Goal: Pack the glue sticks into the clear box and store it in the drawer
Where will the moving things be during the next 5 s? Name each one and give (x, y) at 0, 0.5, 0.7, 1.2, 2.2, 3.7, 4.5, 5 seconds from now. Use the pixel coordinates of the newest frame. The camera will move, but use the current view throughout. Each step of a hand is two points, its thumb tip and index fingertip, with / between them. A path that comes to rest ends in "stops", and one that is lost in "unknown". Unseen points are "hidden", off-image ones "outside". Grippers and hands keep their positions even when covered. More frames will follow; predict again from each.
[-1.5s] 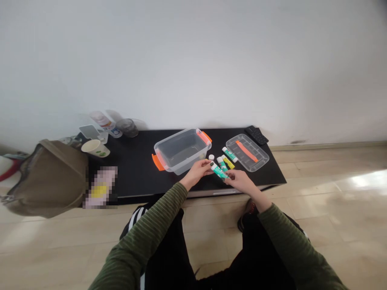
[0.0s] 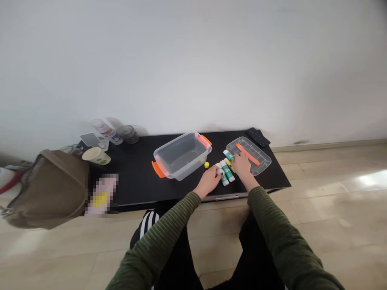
green and white glue stick: (230, 156) (229, 157) (229, 157) (229, 155) (226, 165) (234, 162) stops
small yellow cap: (207, 164) (207, 164) (207, 164) (207, 164) (207, 164) (210, 171) (212, 164) (215, 164)
left hand: (221, 174)/(221, 172) (220, 175)/(220, 173) (220, 174)/(220, 173) (218, 170)/(218, 168) (215, 161)/(215, 161) (208, 175)/(211, 174) (213, 163)/(213, 163) (214, 163)/(215, 162)
right hand: (233, 160)/(234, 159) (231, 161)/(232, 158) (231, 162)/(232, 159) (232, 160)/(234, 159) (232, 171)/(228, 164) (232, 168)/(232, 167) (232, 166)/(231, 164) (229, 171)/(225, 165)

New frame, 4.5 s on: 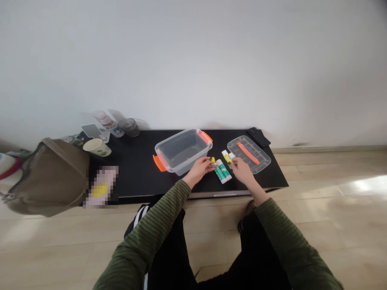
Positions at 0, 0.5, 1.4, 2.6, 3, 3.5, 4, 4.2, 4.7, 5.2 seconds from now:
clear plastic box with orange latches: (183, 151) (183, 151) (186, 151) (188, 174) stops
green and white glue stick: (233, 157) (233, 157) (233, 157) (233, 157) (233, 157) (233, 158) (181, 176) (180, 180) (180, 187) (181, 187)
yellow glue stick: (228, 159) (225, 164) (210, 173) hidden (178, 190) stops
small yellow cap: (213, 160) (216, 161) (205, 166) hidden hidden hidden hidden hidden hidden hidden
left hand: (214, 160)/(213, 160) (215, 159)/(215, 159) (176, 150)/(171, 139) (169, 183)/(157, 168) stops
right hand: (231, 164)/(230, 162) (229, 168)/(225, 162) (212, 181)/(211, 179) unknown

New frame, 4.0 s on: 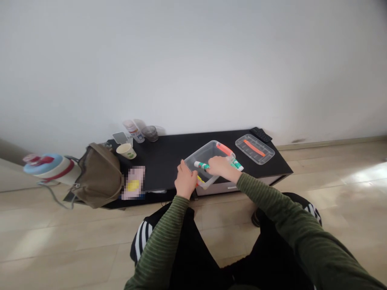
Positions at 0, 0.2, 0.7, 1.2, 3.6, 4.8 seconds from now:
clear plastic box with orange latches: (209, 164) (208, 164) (208, 164) (208, 165) (209, 164) (222, 161)
green and white glue stick: (233, 165) (233, 165) (233, 165) (233, 165) (230, 163) (224, 162)
green and white glue stick: (238, 165) (238, 165) (238, 165) (238, 165) (207, 171) (217, 167)
green and white glue stick: (203, 166) (202, 171) (203, 175) (204, 175) (203, 174) (213, 168)
yellow glue stick: (200, 180) (200, 180) (200, 179) (201, 180) (200, 178) (210, 171)
left hand: (194, 171)/(183, 160) (194, 171)/(183, 161) (194, 171)/(183, 160) (194, 171)/(183, 161) (194, 170)/(184, 159) (205, 163)/(200, 149)
right hand: (207, 169)/(211, 167) (204, 175)/(206, 170) (209, 161)/(207, 162) (240, 160)/(238, 160) (231, 166)/(234, 163) (227, 163)/(227, 162)

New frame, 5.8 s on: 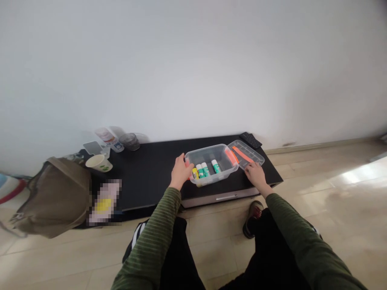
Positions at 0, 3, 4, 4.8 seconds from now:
clear lid with orange handle: (246, 155) (213, 161) stops
left hand: (191, 164)/(185, 153) (198, 162)/(198, 164) (197, 163)/(194, 161) (195, 165)/(193, 162)

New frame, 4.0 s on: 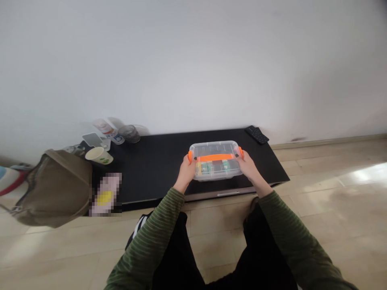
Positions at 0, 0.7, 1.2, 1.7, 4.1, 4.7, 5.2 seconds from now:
clear plastic box with orange latches: (215, 164) (214, 165) (205, 170) (204, 172) (214, 222) (212, 212) hidden
clear lid with orange handle: (215, 157) (215, 159) (204, 164) (204, 166) (215, 218) (213, 208) hidden
white drawer with metal handle: (228, 193) (228, 193) (228, 193) (229, 196) (239, 241) (240, 229) (232, 200)
left hand: (197, 159)/(195, 156) (196, 161)/(193, 158) (184, 168)/(181, 165) (183, 168)/(181, 165) unknown
right hand: (236, 156)/(236, 151) (247, 175)/(244, 178) (226, 194)/(227, 195) (227, 193)/(227, 194) (236, 227)/(234, 220) (230, 231)/(229, 230) (222, 205)/(219, 198)

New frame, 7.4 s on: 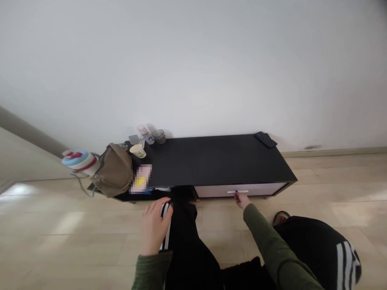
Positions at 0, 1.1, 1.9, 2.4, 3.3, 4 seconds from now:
clear plastic box with orange latches: hidden (222, 209) (243, 202) (241, 174) (227, 161) (226, 160)
clear lid with orange handle: hidden (222, 206) (242, 198) (240, 167) (228, 156) (226, 155)
white drawer with metal handle: (238, 191) (246, 227) (246, 227) (241, 202) (237, 187) (237, 187)
left hand: (173, 206)/(170, 201) (165, 200)/(167, 201) (225, 237)/(223, 235) (218, 201)/(220, 204) (207, 155)/(208, 162) (203, 157)/(205, 164)
right hand: (235, 189)/(234, 191) (239, 204)/(241, 204) (257, 200)/(261, 199) (262, 170)/(266, 171) (253, 157)/(251, 167) (245, 153)/(246, 145)

